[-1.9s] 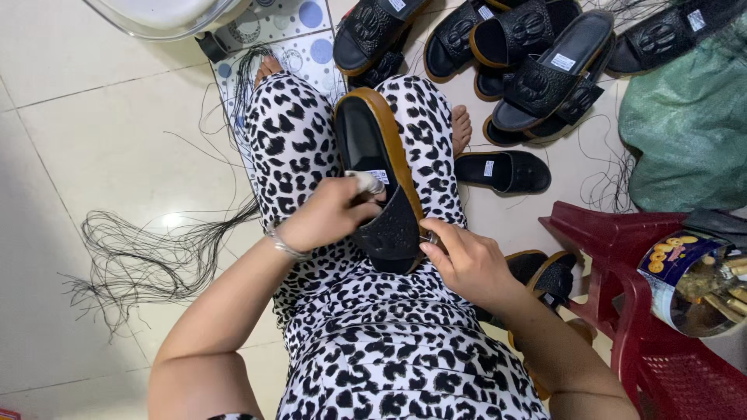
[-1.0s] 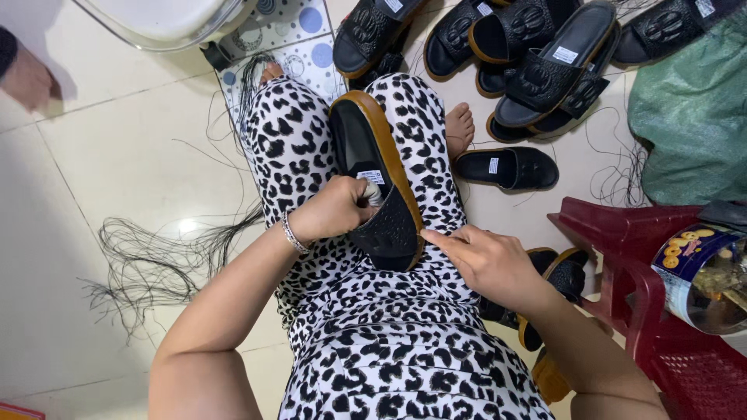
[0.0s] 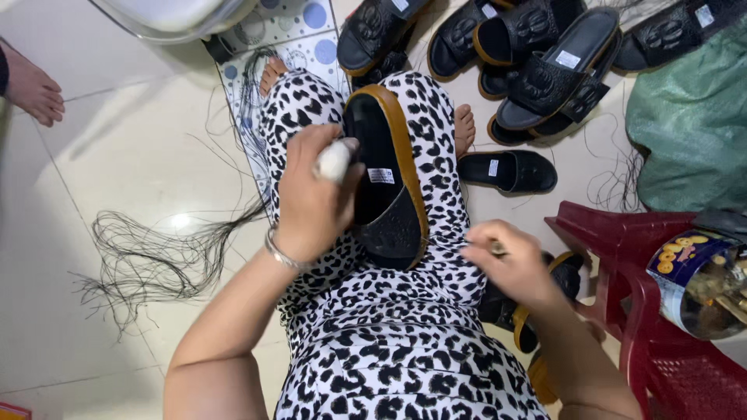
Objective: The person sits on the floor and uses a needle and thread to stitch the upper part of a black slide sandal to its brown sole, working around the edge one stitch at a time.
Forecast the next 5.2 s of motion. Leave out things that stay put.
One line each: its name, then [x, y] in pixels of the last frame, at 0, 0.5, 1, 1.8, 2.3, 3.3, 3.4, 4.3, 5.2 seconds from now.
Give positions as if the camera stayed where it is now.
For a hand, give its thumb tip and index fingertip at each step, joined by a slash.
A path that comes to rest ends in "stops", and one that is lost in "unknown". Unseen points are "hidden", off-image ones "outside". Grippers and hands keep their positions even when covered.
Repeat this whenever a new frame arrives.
stitching awl needle: [493, 247] [517, 232] [483, 250] [430, 249] [463, 232] [537, 192] [526, 197] [423, 241] [436, 237]
left hand: [364, 166]/[357, 155] [418, 201]/[390, 209] [390, 232]/[369, 203] [365, 223]/[356, 213] [308, 256]/[286, 271] [211, 169]/[175, 164] [284, 191]/[231, 159] [413, 253]/[392, 201] [398, 218]/[380, 222]
right hand: [457, 257]/[470, 253] [488, 230]/[497, 201] [451, 249]/[447, 241] [434, 248]/[425, 234] outside [514, 192]/[526, 158] [488, 222]/[483, 192] [436, 249]/[426, 234] [427, 241]/[421, 215]

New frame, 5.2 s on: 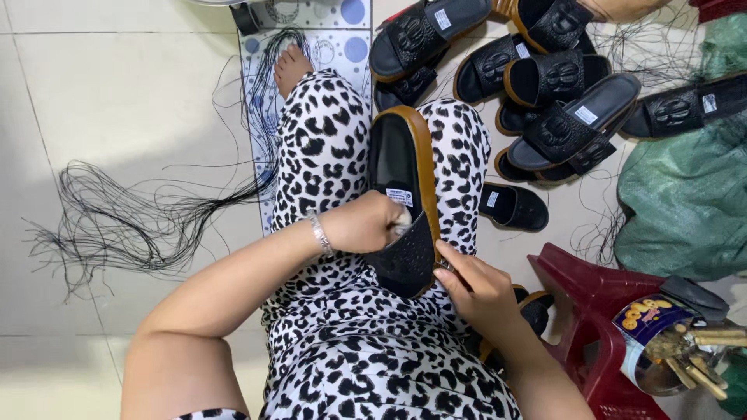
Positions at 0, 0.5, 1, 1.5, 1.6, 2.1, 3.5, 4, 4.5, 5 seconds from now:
stitching awl needle: [447, 266] [448, 269] [449, 273] [431, 262] [437, 267] [503, 291] hidden hidden hidden [465, 280]
left hand: [408, 237]/[390, 238] [397, 235]/[383, 237] [405, 233]/[386, 234] [403, 233]/[385, 233] [410, 252]/[395, 250] [400, 224]/[384, 231] [336, 236]/[327, 234] [199, 109]/[243, 139] [325, 203]/[287, 156] [421, 283]/[427, 242]
right hand: [437, 268]/[436, 241] [524, 294]/[517, 265] [462, 278]/[439, 263] [430, 275]/[438, 264] [425, 270]/[432, 246] [491, 311]/[483, 289] [684, 289]/[695, 281] [468, 291]/[447, 306] [510, 257]/[508, 239] [460, 294]/[443, 272]

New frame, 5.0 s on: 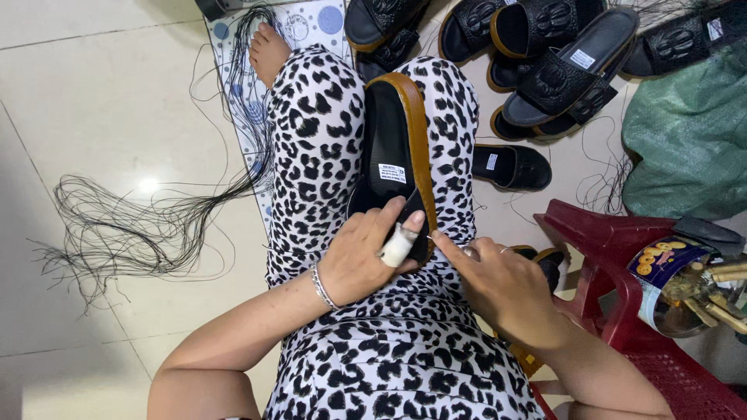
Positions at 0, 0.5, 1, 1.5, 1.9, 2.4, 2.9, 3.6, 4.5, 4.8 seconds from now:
black slide sandal with brown sole: [396, 173] [395, 171] [394, 171] [394, 172] [394, 172] [395, 170] [402, 179] [395, 212] [386, 190] [386, 190]
stitching awl needle: [465, 250] [440, 238] [456, 256] [473, 275] [487, 291] hidden hidden [440, 258] hidden hidden
left hand: [420, 257]/[420, 214] [351, 229]/[354, 224] [399, 216]/[387, 219] [386, 192]/[373, 189] [376, 188]/[362, 189] [252, 144]/[256, 143] [419, 229]/[387, 209] [371, 225]/[352, 188] [223, 96]/[248, 128] [211, 103]/[235, 119]
right hand: [461, 264]/[441, 243] [430, 246]/[435, 222] [464, 248]/[459, 232] [461, 242]/[458, 240] [457, 286]/[446, 290] [617, 189]/[613, 190] [556, 207]/[568, 188] [421, 265]/[422, 209] [444, 221]/[446, 253] [483, 188]/[477, 179]

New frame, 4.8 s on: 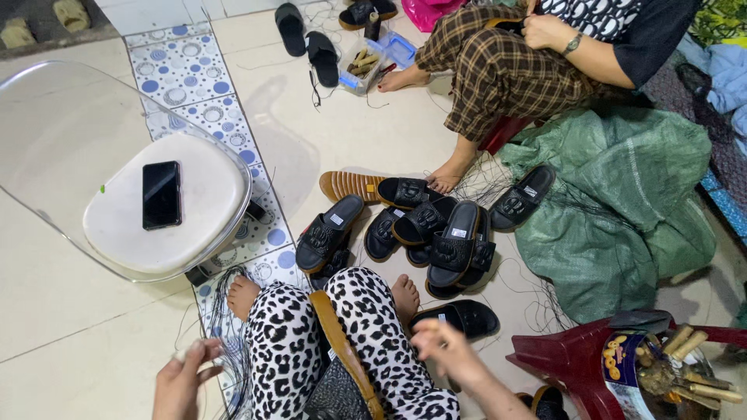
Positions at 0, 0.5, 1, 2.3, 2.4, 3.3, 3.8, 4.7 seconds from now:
stitching awl needle: hidden [422, 349] [404, 359] [408, 377] [409, 379] hidden hidden hidden
left hand: [198, 341]/[216, 349] [359, 399]/[331, 350] [353, 375]/[342, 346] outside/[353, 360] outside/[356, 361] outside/[341, 366] outside [346, 385]/[338, 390]
right hand: [418, 340]/[414, 335] [411, 350]/[405, 320] [398, 364]/[389, 337] [413, 387]/[386, 386] [416, 387]/[390, 388] [391, 388]/[398, 386] [402, 381]/[397, 372] [393, 396]/[380, 373]

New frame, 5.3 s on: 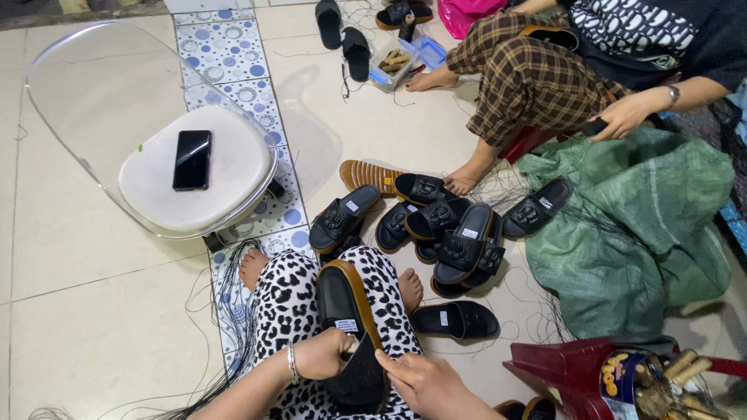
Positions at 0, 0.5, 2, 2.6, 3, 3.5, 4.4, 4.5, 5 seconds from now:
black slide sandal with brown sole: [351, 335] [347, 330] [345, 314] [345, 314] [345, 314] [351, 321] [354, 328] stops
stitching awl needle: hidden [437, 367] hidden hidden [446, 331] [415, 360] [392, 370] [398, 371] [429, 376]
left hand: [349, 366]/[345, 369] [321, 318]/[329, 310] [235, 334]/[239, 347] [209, 262]/[230, 278] [261, 320]/[216, 293] [381, 392]/[362, 335] [354, 358]/[354, 359] [357, 367]/[355, 366] [331, 339]/[329, 318]
right hand: [396, 376]/[379, 353] [423, 369]/[420, 361] [659, 328]/[663, 328] [401, 353]/[404, 381] [443, 338]/[434, 317] [423, 372]/[395, 362] [387, 378]/[386, 357] [406, 380]/[397, 358] [414, 374]/[411, 369]

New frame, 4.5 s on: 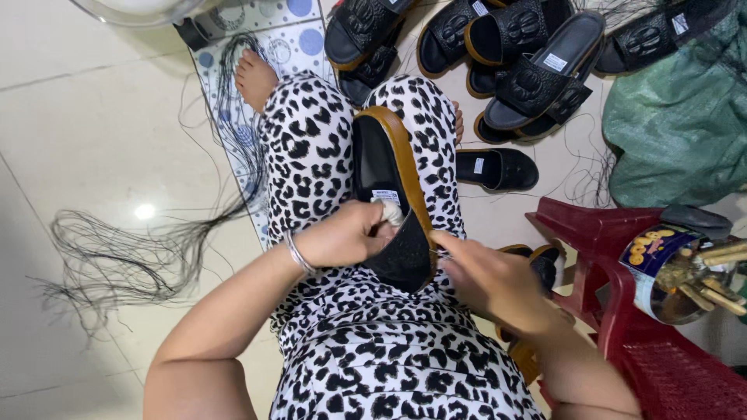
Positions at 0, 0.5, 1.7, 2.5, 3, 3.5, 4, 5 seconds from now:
black slide sandal with brown sole: [394, 199] [388, 201] [388, 201] [388, 201] [382, 198] [374, 186] [384, 201] [381, 204]
stitching awl needle: [440, 251] [470, 253] hidden [549, 206] [454, 248] [413, 246] [435, 250] [502, 274]
left hand: [391, 240]/[389, 238] [364, 212]/[362, 184] [315, 246]/[323, 242] [225, 167]/[172, 152] [407, 289]/[401, 217] [411, 267]/[404, 219] [345, 257]/[356, 253] [337, 220]/[326, 219]
right hand: [448, 264]/[440, 238] [453, 248]/[451, 243] [502, 219]/[493, 205] [528, 209]/[527, 184] [459, 262]/[427, 251] [420, 256]/[427, 249] [428, 257]/[421, 233] [471, 294]/[468, 279]

